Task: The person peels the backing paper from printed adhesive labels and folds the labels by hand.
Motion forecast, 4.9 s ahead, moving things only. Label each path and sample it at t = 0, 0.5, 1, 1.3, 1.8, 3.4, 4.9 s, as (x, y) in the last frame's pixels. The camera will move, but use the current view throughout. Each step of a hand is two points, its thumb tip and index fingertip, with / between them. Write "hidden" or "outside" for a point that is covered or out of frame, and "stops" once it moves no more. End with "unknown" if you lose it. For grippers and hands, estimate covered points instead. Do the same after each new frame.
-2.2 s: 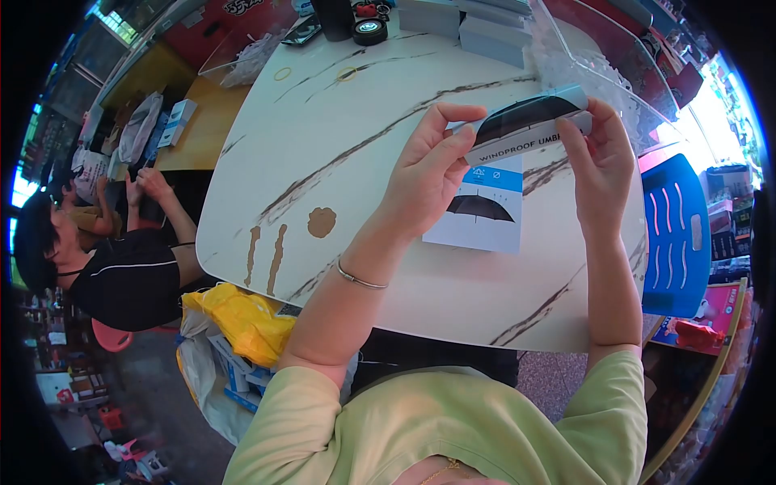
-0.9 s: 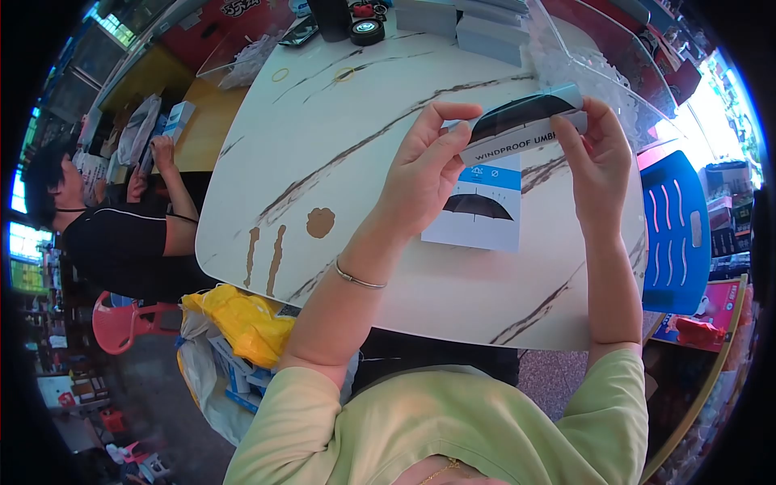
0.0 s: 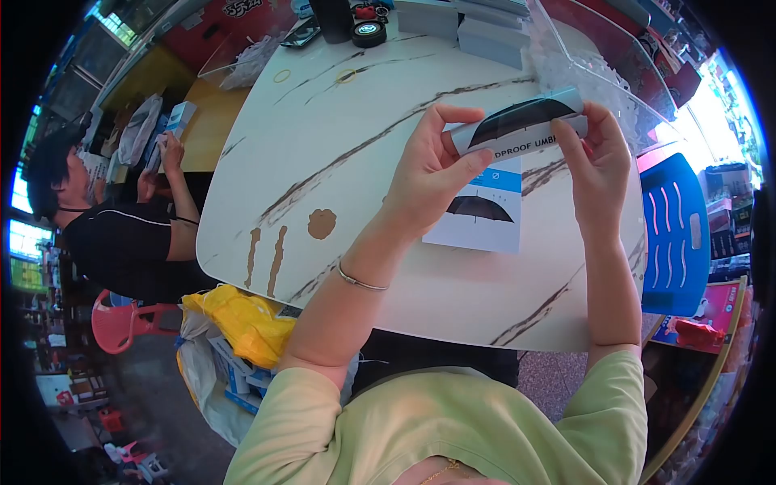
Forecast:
right hand: (556, 124)/(567, 108) (556, 125)/(567, 108) (555, 126)/(566, 115) (555, 128)/(563, 123) (553, 132)/(562, 121) (559, 133)/(557, 125) (538, 127)/(559, 114)

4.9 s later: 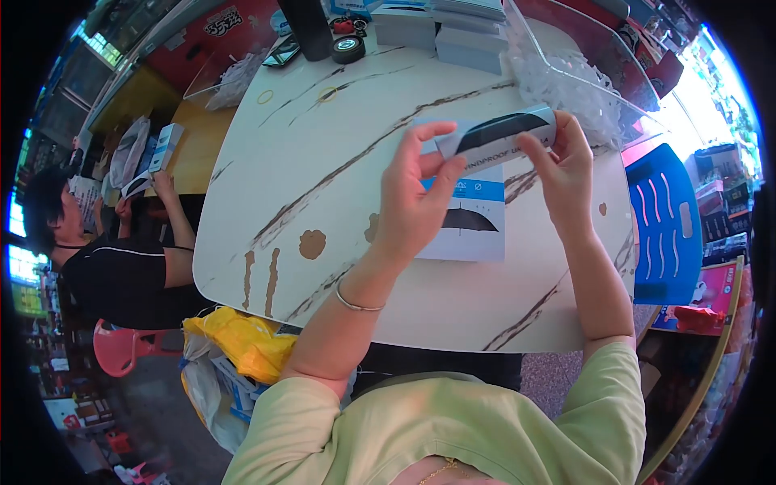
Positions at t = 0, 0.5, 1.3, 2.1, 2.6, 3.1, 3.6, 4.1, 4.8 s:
printed umbrella label: (500, 138) (485, 130) (230, 354) (239, 384) (244, 401) stops
left hand: (464, 161)/(453, 134) (446, 134)/(431, 112) (188, 400)/(182, 386) unknown
right hand: (515, 139)/(537, 122) (559, 124)/(544, 124) (614, 192)/(587, 157) (458, 270)/(447, 225) (496, 259)/(487, 184) unknown

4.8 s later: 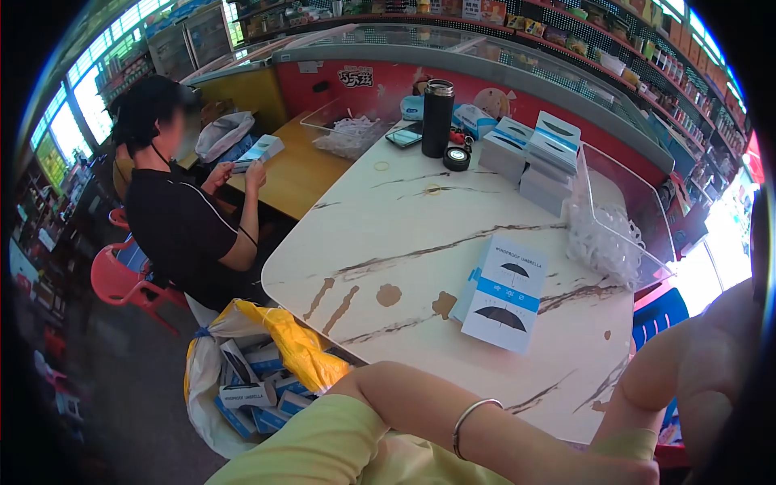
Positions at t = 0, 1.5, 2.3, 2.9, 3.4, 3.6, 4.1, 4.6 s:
printed umbrella label: (507, 295) (538, 193) (551, 249) (547, 216) (539, 223) stops

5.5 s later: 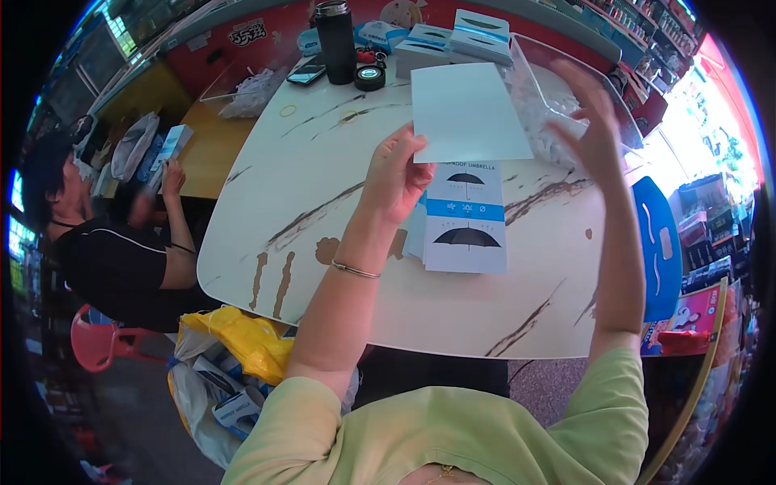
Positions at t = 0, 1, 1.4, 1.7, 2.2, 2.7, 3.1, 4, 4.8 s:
printed umbrella label: (468, 114) (484, 156) (473, 158) (474, 154) (474, 153) (484, 156) (512, 133) (521, 134) (520, 136)
left hand: (421, 137)/(434, 129) (431, 150)/(449, 137) (451, 159)/(445, 120) (452, 169)/(452, 130) (459, 168)/(462, 132) (467, 169)/(474, 135) (453, 143)/(458, 116) (466, 165)/(465, 115) (465, 164)/(465, 117)
right hand: (554, 120)/(557, 70) (524, 169)/(523, 151) (515, 177)/(513, 160) (507, 171)/(522, 128) (506, 154)/(518, 133) (516, 152)/(514, 138) (545, 140)/(548, 121) (546, 141)/(556, 121) (547, 142)/(558, 122)

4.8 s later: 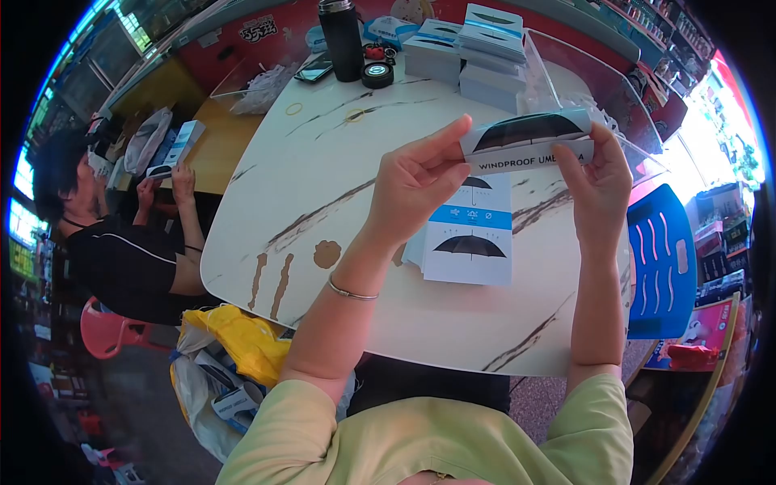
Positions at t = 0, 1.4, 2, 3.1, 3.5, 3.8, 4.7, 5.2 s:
right hand: (556, 148)/(569, 125) (555, 150)/(569, 128) (552, 153)/(565, 129) (549, 153)/(561, 137) (549, 154)/(561, 137) (549, 153)/(561, 138) (548, 153)/(562, 137) (550, 157)/(562, 150)

